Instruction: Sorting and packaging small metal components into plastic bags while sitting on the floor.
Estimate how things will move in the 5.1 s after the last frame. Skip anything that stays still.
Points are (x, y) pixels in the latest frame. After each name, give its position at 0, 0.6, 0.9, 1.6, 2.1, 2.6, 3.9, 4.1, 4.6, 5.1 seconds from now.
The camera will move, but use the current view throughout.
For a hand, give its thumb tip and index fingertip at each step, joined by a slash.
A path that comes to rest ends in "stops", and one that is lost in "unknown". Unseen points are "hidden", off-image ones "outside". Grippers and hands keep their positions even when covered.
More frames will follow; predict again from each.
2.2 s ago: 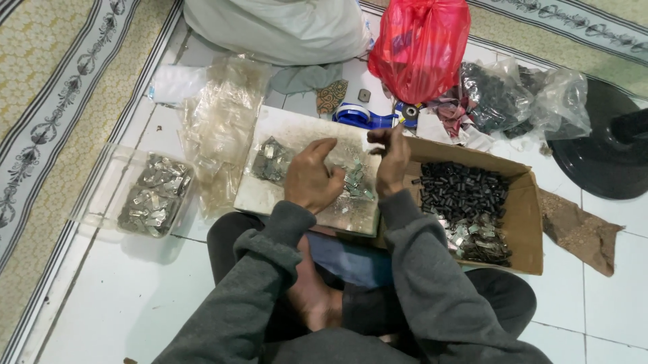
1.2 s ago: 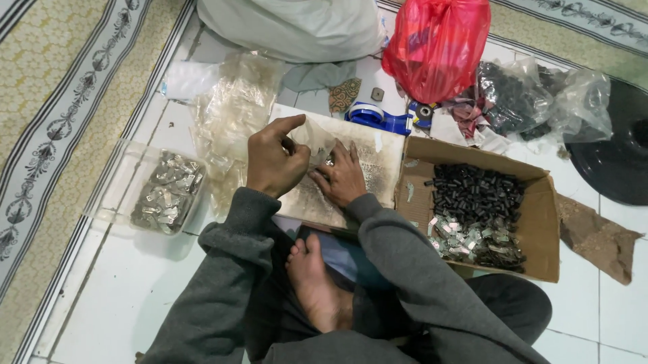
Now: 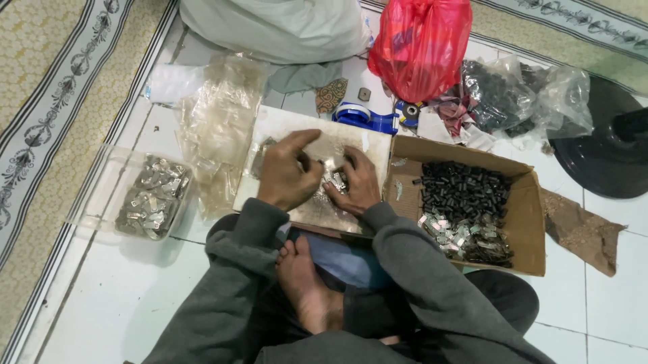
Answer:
clear plastic bag of metal pieces: (294, 157) (291, 165) (293, 165) (296, 168) (295, 169) (272, 162) (276, 164) (280, 166) (287, 167) (289, 168)
handful of small metal plates: (337, 179) (350, 172) (372, 159) (374, 153) (375, 159) hidden hidden hidden hidden hidden
handful of small metal plates: hidden hidden hidden hidden hidden (340, 182) (354, 162) (363, 157) (382, 155) (362, 161)
left hand: (308, 162)/(319, 133) (338, 178)/(349, 149) (342, 181)/(352, 151) (349, 178)/(351, 149) (350, 177)/(351, 148) (319, 159)/(318, 128) (326, 173)/(329, 145) (334, 178)/(338, 148) (341, 180)/(345, 151) (345, 175)/(345, 145)
right hand: (325, 184)/(338, 168) (341, 158)/(348, 161) (382, 129)/(374, 144) (390, 135)/(378, 146) (392, 155)/(375, 156) (346, 167)/(361, 152) (367, 139)/(358, 152) (372, 137)/(366, 152) (399, 126)/(395, 143) (386, 127)/(380, 148)

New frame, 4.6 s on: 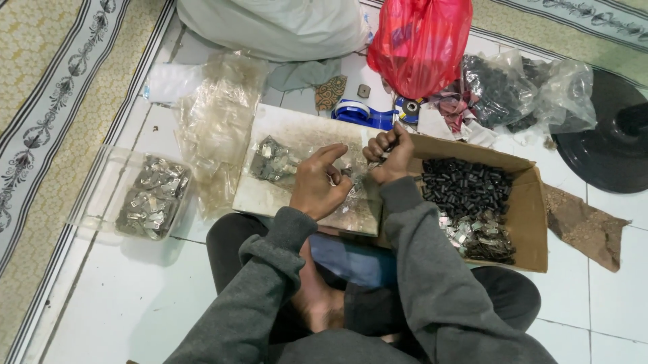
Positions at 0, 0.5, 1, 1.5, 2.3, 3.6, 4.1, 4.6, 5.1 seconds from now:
clear plastic bag of metal pieces: (288, 165) (290, 165) (289, 166) (289, 166) (312, 138) (280, 165) (283, 165) (286, 165) (291, 167)
handful of small metal plates: (383, 153) (362, 157) (365, 154) (365, 152) hidden hidden hidden hidden hidden
handful of small metal plates: hidden hidden hidden hidden (345, 175) (344, 177) (362, 160) (378, 159) (372, 156)
left hand: (341, 177)/(346, 148) (345, 172)/(345, 142) (346, 172)/(346, 141) (347, 172)/(346, 140) (302, 143)/(303, 108) (333, 169)/(340, 143) (336, 174)/(343, 145) (342, 176)/(351, 147) (353, 171)/(354, 138)
right hand: (399, 123)/(396, 140) (387, 124)/(380, 145) (384, 126)/(373, 141) (389, 132)/(368, 125) (389, 145)/(380, 132) (330, 174)/(336, 171) (368, 134)/(365, 145) (394, 130)/(388, 145) (395, 124)/(389, 141)

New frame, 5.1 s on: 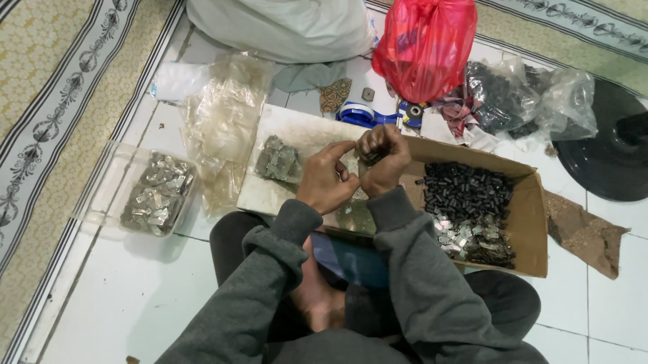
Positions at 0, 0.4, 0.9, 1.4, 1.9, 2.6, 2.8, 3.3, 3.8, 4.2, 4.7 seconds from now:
clear plastic bag of metal pieces: (291, 165) (290, 164) (293, 165) (291, 165) (291, 165) (274, 157) (271, 157) (272, 156) (275, 157) (278, 158) (280, 160)
handful of small metal plates: hidden hidden hidden hidden hidden (345, 178) (340, 177) (343, 171) (347, 171) (361, 158) (370, 156)
left hand: (352, 170)/(354, 138) (352, 173)/(354, 140) (352, 173)/(352, 141) (351, 173)/(352, 141) (350, 174)/(351, 144) (326, 159)/(326, 127) (321, 157)/(320, 125) (320, 161)/(321, 130) (324, 168)/(325, 136) (329, 171)/(332, 141) (333, 173)/(336, 145)
right hand: (394, 125)/(387, 142) (391, 131)/(381, 144) (403, 147)/(377, 155) (410, 147)/(373, 157) (414, 150)/(366, 147) (347, 157)/(367, 135) (322, 189)/(352, 152) (334, 167)/(342, 164) (339, 164)/(346, 167) (364, 132)/(362, 161) (387, 131)/(377, 146)

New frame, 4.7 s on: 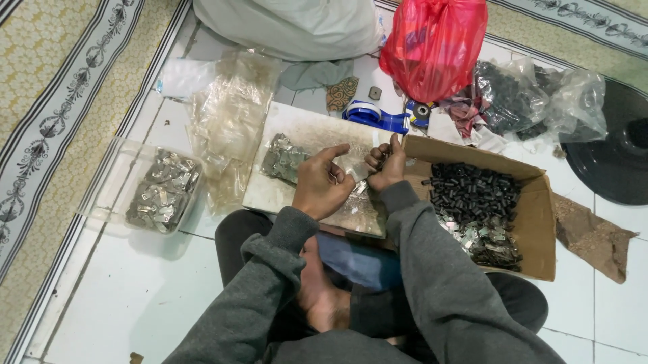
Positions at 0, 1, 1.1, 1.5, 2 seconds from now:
right hand: (398, 135)/(387, 150) (387, 125)/(372, 134) (388, 129)/(372, 138) (395, 130)/(372, 142) (405, 149)/(370, 153)

